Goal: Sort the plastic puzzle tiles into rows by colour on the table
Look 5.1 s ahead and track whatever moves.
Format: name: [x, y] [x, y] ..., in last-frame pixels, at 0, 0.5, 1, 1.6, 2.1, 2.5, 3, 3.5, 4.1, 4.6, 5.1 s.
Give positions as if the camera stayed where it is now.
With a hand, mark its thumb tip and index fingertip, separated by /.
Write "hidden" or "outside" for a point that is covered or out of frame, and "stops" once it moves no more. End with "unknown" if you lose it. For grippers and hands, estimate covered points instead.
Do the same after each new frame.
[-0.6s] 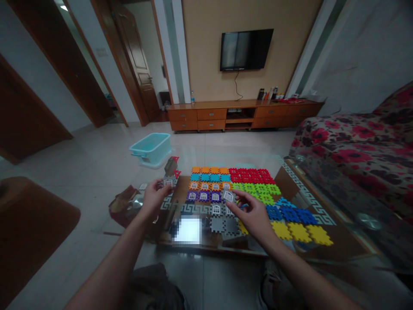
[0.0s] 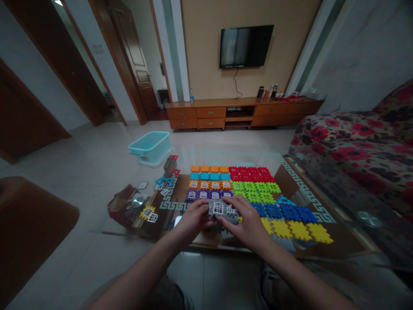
left hand: [211, 206]/[211, 203] [211, 204]/[213, 200] [211, 203]/[213, 198] [215, 209]/[217, 200] [218, 214]/[223, 207] [215, 211]/[222, 208] [214, 212]/[222, 210] [220, 213]/[220, 211] [218, 211]/[221, 212] [221, 212]/[227, 212] [220, 213]/[225, 211]
right hand: [222, 216]/[221, 199] [221, 216]/[220, 198] [223, 214]/[222, 195] [224, 219]/[221, 198] [228, 219]/[223, 200] [225, 220]/[223, 197] [227, 220]/[223, 201] [227, 220]/[224, 203] [224, 222]/[222, 205] [226, 205]/[225, 210] [226, 205]/[226, 213]

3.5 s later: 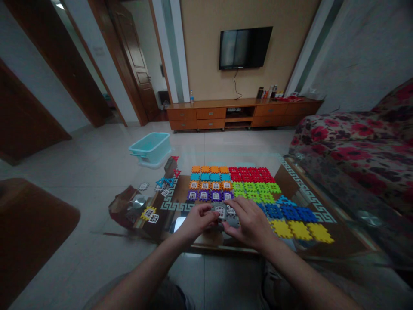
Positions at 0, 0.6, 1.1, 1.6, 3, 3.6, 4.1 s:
grey puzzle tile with white window frame: [219, 212] [219, 213] [221, 214] [221, 214] [223, 212] [215, 205] [203, 208]
white window insert: [220, 212] [219, 213] [221, 215] [222, 215] [223, 212] [215, 205] [203, 208]
left hand: [221, 213]/[221, 211] [218, 211]/[222, 213] [221, 213]/[227, 212] [221, 213]/[226, 212] [216, 221]/[218, 216] [208, 212]/[211, 208] [198, 213]/[196, 215]
right hand: [227, 220]/[225, 203] [224, 222]/[222, 205] [227, 205]/[225, 211] [227, 206]/[226, 213] [230, 203]/[229, 213] [227, 203]/[224, 207] [227, 203]/[224, 208]

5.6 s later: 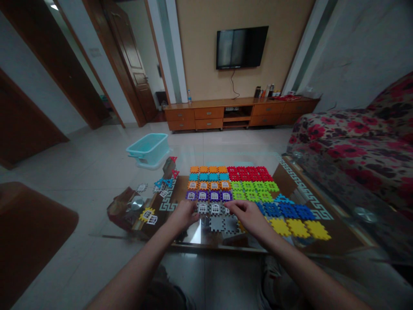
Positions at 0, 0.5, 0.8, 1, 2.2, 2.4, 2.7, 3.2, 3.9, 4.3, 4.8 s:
left hand: [198, 214]/[196, 216] [198, 214]/[196, 216] [197, 214]/[195, 216] [197, 214]/[195, 216] [198, 214]/[195, 216] [197, 214]/[195, 216] [197, 214]/[196, 216] [198, 214]/[196, 215] [198, 214]/[197, 215] [192, 212]/[191, 207] [155, 193]/[149, 187]

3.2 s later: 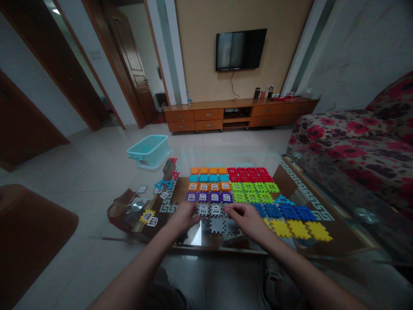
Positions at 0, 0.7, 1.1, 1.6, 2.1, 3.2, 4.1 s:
grey puzzle tile with white window frame: [142, 189] [142, 189] [142, 189] hidden hidden [184, 192] [214, 216]
left hand: [198, 216]/[197, 217] [198, 216]/[197, 216] [192, 213]/[191, 209] [156, 194]/[149, 189] [151, 195]/[142, 191] [190, 193]/[187, 190] [193, 199]/[194, 199]
right hand: [225, 208]/[222, 213] [224, 209]/[222, 213] [225, 209]/[222, 213] [225, 210]/[222, 213] [225, 210]/[223, 213] [224, 214]/[221, 216] [220, 219]/[216, 216]

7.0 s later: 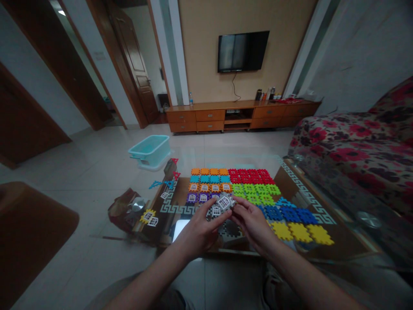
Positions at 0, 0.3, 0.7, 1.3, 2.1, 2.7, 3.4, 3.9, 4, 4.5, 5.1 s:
grey puzzle tile with white window frame: [224, 202] [224, 202] [226, 204] [220, 214] [218, 217] [219, 217] [217, 221] [212, 208] [212, 208] stops
white window insert: [223, 202] [224, 202] [226, 204] [220, 215] hidden hidden hidden [213, 208] [214, 208] [216, 208] [217, 208]
left hand: [213, 229]/[230, 213] [212, 229]/[230, 214] [219, 228]/[219, 198] [222, 228]/[221, 205] [219, 230]/[219, 206] [217, 230]/[222, 208] [216, 233]/[222, 211] [213, 211]/[212, 199] [214, 211]/[212, 199] [217, 213]/[214, 198] [217, 215]/[214, 198]
right hand: [231, 205]/[230, 197] [233, 205]/[232, 198] [231, 204]/[230, 198] [225, 217]/[218, 208] [223, 212]/[220, 212] [219, 222]/[216, 221] [219, 225]/[217, 227] [219, 221]/[219, 210] stops

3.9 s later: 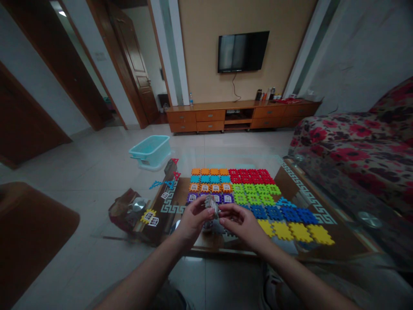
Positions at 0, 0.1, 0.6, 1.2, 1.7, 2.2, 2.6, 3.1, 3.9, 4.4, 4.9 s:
grey puzzle tile with white window frame: [212, 208] [213, 208] [215, 207] [216, 207] [217, 207] [221, 206] [220, 207] [219, 209] [218, 208] [217, 208] [189, 197]
white window insert: [214, 208] [214, 208] [217, 208] [218, 208] [218, 208] [221, 207] [220, 207] [219, 209] [218, 208] [217, 208] [189, 197]
left hand: [214, 210]/[212, 199] [215, 211]/[213, 199] [217, 213]/[214, 198] [217, 215]/[214, 198] [218, 218]/[216, 198] [217, 216]/[215, 217] [212, 217]/[211, 219] [211, 218]/[212, 221] [211, 216]/[212, 219] [209, 216]/[211, 220] [183, 204]/[182, 210]
right hand: [220, 220]/[219, 210] [219, 221]/[219, 212] [221, 221]/[220, 213] [221, 222]/[219, 211] [224, 221]/[222, 212] [232, 216]/[230, 206] [230, 217]/[230, 207] [228, 219]/[227, 209] stops

